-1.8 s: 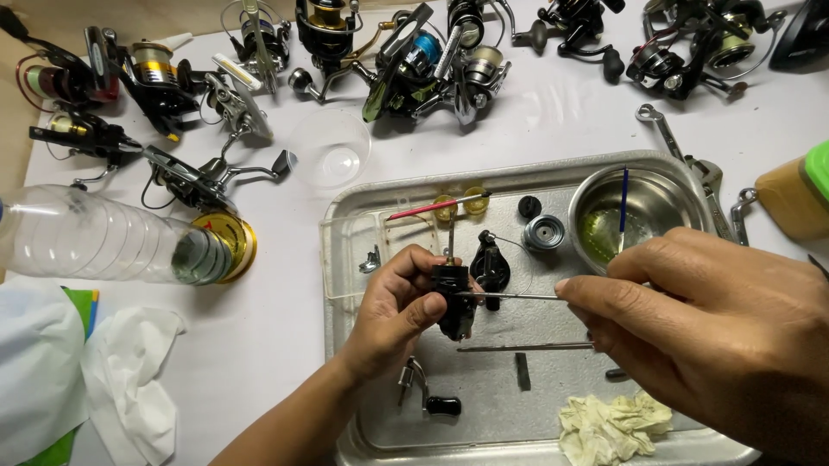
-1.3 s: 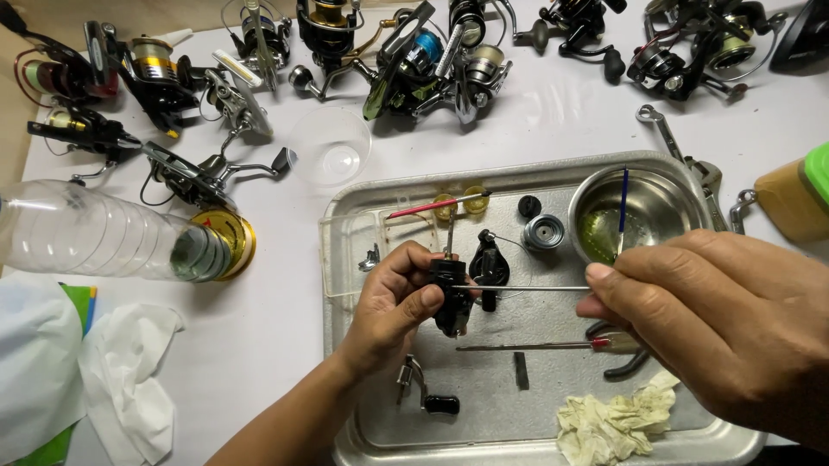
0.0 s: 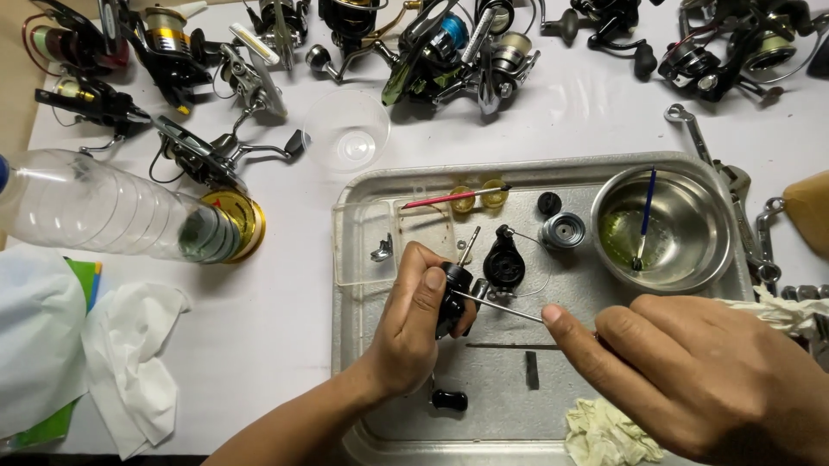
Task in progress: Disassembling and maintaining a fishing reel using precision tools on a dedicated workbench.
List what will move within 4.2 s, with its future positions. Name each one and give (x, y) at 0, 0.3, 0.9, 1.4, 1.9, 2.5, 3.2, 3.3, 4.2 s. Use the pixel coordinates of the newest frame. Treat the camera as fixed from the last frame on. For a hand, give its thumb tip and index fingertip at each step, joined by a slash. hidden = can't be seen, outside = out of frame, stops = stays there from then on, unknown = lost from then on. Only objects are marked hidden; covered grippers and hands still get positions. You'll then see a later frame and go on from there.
black spinning reel body: (452, 295) (452, 295) (440, 283) (443, 286) (441, 283) (445, 287) (435, 284) (439, 287) (442, 287)
red-handled screwdriver: (541, 320) (539, 323) (537, 332) (534, 329) (553, 333) (567, 338) (554, 338) (550, 337) (517, 330)
left hand: (440, 273)/(449, 288) (438, 275)/(442, 288) (425, 244)/(440, 267) (426, 253)/(441, 270) (425, 249)/(435, 269) (427, 256)/(439, 271) (413, 253)/(422, 273) (418, 256)/(427, 275) (425, 258)/(428, 273)
right hand: (584, 344)/(553, 310) (583, 344)/(552, 310) (573, 345)/(546, 314) (568, 341)/(551, 316) (573, 356)/(569, 314) (552, 348)/(591, 317) (564, 356)/(576, 330) (557, 344)/(571, 329) (550, 342)/(534, 317)

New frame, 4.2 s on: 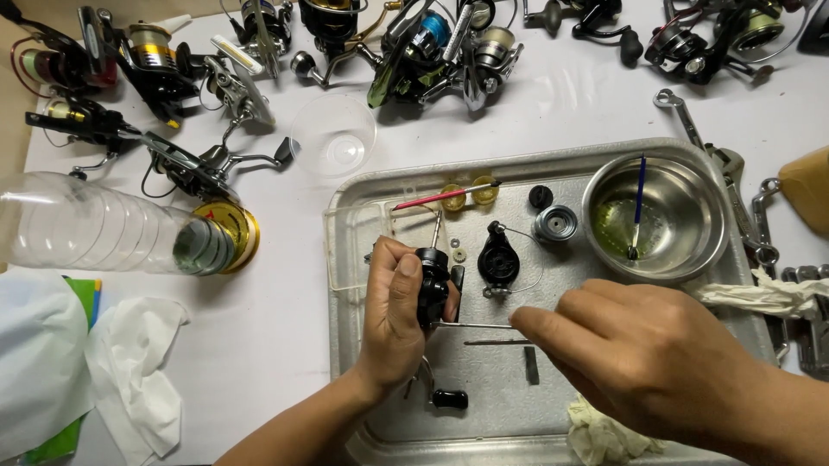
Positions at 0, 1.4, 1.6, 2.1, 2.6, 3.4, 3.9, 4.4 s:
red-handled screwdriver: (508, 326) (500, 334) (502, 335) (503, 337) (498, 336) (545, 294) (534, 293) (516, 299)
left hand: (413, 259)/(418, 274) (403, 256)/(418, 279) (404, 257)/(418, 277) (406, 258)/(417, 282) (401, 261)/(409, 277) (386, 251)/(431, 255) (398, 254)/(430, 264) (406, 253)/(434, 264)
right hand: (540, 337)/(524, 312) (526, 351)/(514, 324) (527, 352)/(517, 326) (530, 356)/(514, 328) (536, 352)/(513, 329) (584, 310)/(555, 271) (577, 291)/(542, 273) (552, 296)/(527, 289)

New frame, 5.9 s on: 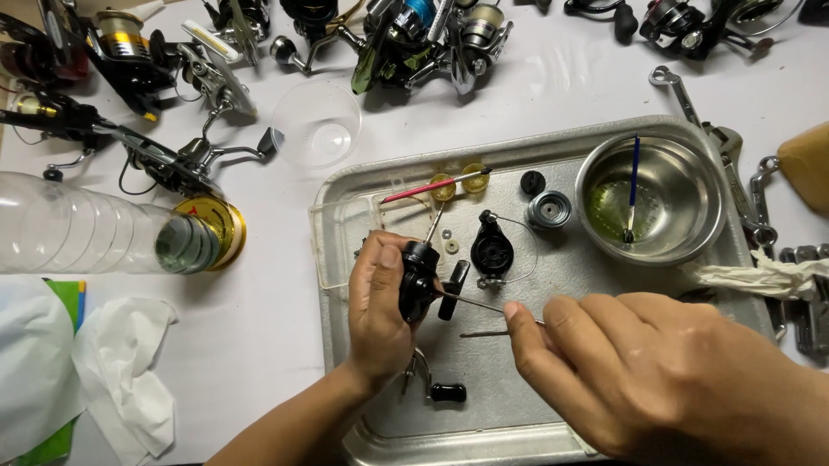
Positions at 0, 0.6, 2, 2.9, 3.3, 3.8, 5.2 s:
black spinning reel body: (417, 282) (409, 278) (408, 281) (423, 286) (426, 283) (430, 281) (461, 324)
red-handled screwdriver: (518, 316) (510, 295) (527, 286) (514, 304) (511, 304) (518, 293) (563, 342)
left hand: (393, 249)/(417, 258) (373, 242)/(410, 251) (378, 248)/(407, 255) (401, 252)/(426, 263) (405, 252)/(428, 254) (408, 258)/(428, 252) (454, 353)/(462, 287)
right hand: (535, 317)/(529, 309) (576, 309)/(531, 296) (556, 313)/(541, 280) (548, 318)/(530, 295) (538, 303)/(520, 290) (572, 296)/(536, 287) (544, 321)/(508, 306)

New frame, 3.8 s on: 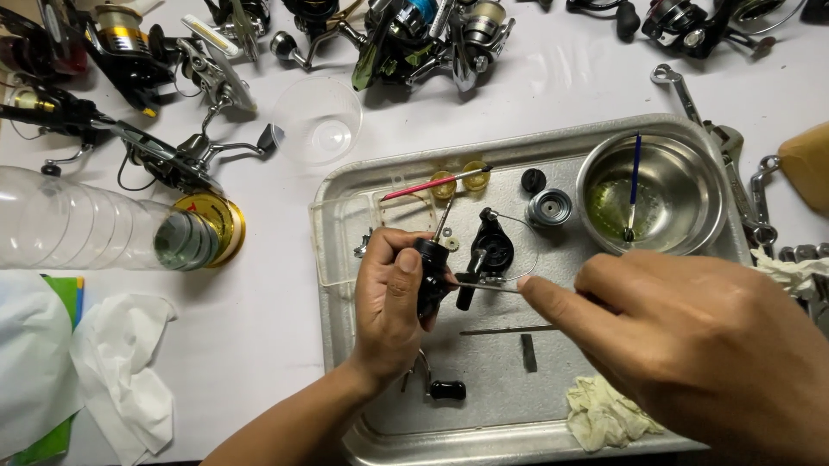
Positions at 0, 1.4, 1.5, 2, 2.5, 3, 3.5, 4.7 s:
black spinning reel body: (431, 277) (462, 319) (466, 318) (554, 248) (543, 263) (526, 277) (518, 286) (512, 297)
red-handled screwdriver: (518, 290) (563, 344) stops
reel crank handle with black knob: (427, 375) (427, 375) (427, 375) (439, 381) (427, 382) (382, 400) (407, 388) (466, 386)
left hand: (410, 254)/(429, 248) (456, 348)/(463, 282) (459, 339)/(459, 284) (462, 351)/(411, 351) (415, 351)/(397, 357) (384, 380)/(371, 365) (406, 374)/(412, 347) (464, 362)/(468, 338)
right hand: (573, 292)/(537, 283) (545, 317)/(509, 302) (537, 307)/(515, 308) (636, 237)/(617, 239) (617, 251)/(598, 253) (596, 261)/(574, 262) (587, 265)/(568, 271) (575, 280)/(562, 284)

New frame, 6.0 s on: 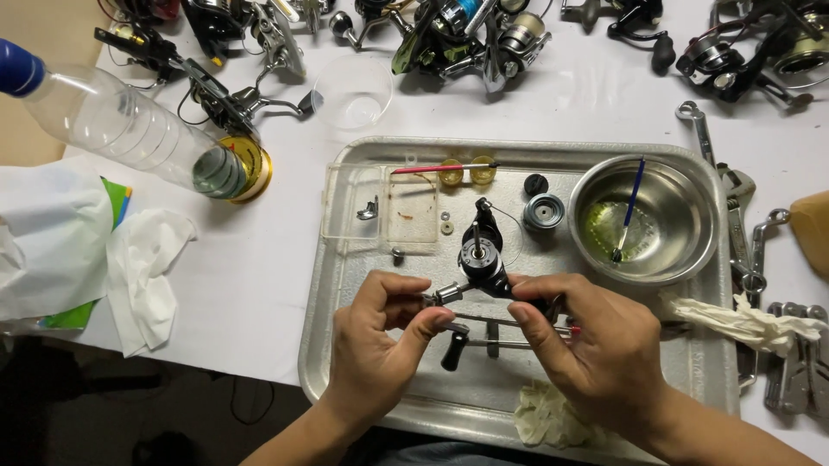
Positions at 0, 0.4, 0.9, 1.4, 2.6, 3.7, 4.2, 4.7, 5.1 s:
black spinning reel body: (483, 268) (496, 258) (498, 254) (502, 252) (501, 251) (499, 261) (499, 262) (511, 248) (507, 260)
reel crank handle with black knob: (442, 315) (449, 311) (458, 289) (464, 283) (449, 290) (466, 295) (472, 286) (481, 277) (470, 280)
left hand: (449, 315)/(426, 291) (456, 316)/(439, 304) (452, 294)/(447, 299) (456, 290)/(450, 296) (459, 296)/(446, 295) (473, 306)/(451, 318) (473, 292)/(461, 301) (487, 300)/(472, 300) (489, 298)/(463, 279)
right hand: (516, 311)/(519, 291) (533, 302)/(539, 286) (532, 299)/(538, 281) (536, 293)/(544, 276) (541, 294)/(548, 277) (556, 272)/(550, 269) (544, 285)/(542, 274) (544, 291)/(546, 268) (536, 311)/(540, 291)

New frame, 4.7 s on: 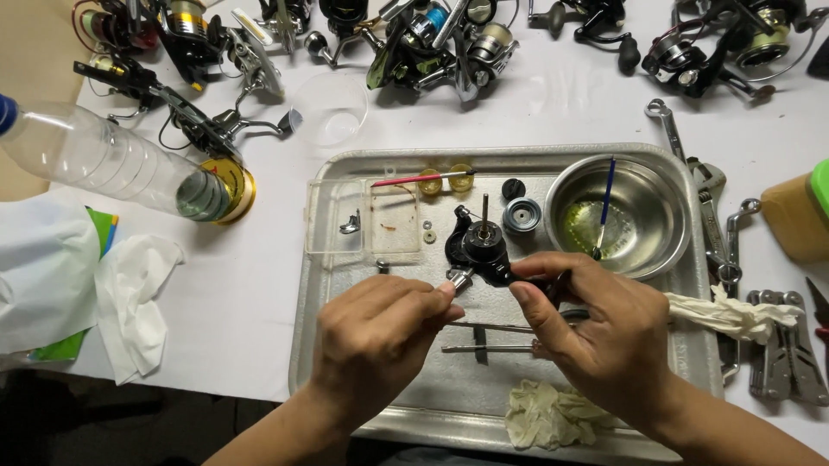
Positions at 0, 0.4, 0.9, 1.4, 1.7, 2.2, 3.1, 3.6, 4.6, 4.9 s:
black spinning reel body: (487, 251) (483, 263) (446, 266) (292, 231) (258, 309) (323, 305) (355, 319) (407, 326) (437, 323) (441, 320)
reel crank handle with black knob: (457, 282) (449, 285) (426, 296) (387, 314) (367, 323) (337, 337) (357, 351) (396, 371) stops
small reel handle screw cap: (382, 265) (382, 265) (382, 265) hidden hidden hidden (431, 287) (423, 329) (424, 321) (429, 315)
left hand: (464, 304)/(450, 305) (468, 302)/(442, 284) (444, 305)/(421, 303) (318, 270)/(303, 241) (303, 287)/(303, 277) (312, 311)/(312, 298) (337, 311)/(345, 301) (389, 322)/(406, 315) (418, 318)/(428, 324) (420, 317)/(428, 323)
right hand: (521, 291)/(522, 269) (512, 312)/(515, 292) (471, 328)/(467, 310) (227, 349)/(226, 295) (207, 363)/(189, 303) (381, 259)/(356, 255) (430, 308)/(423, 286) (417, 352)/(418, 319) (428, 329)/(426, 322) (429, 330)/(432, 318)

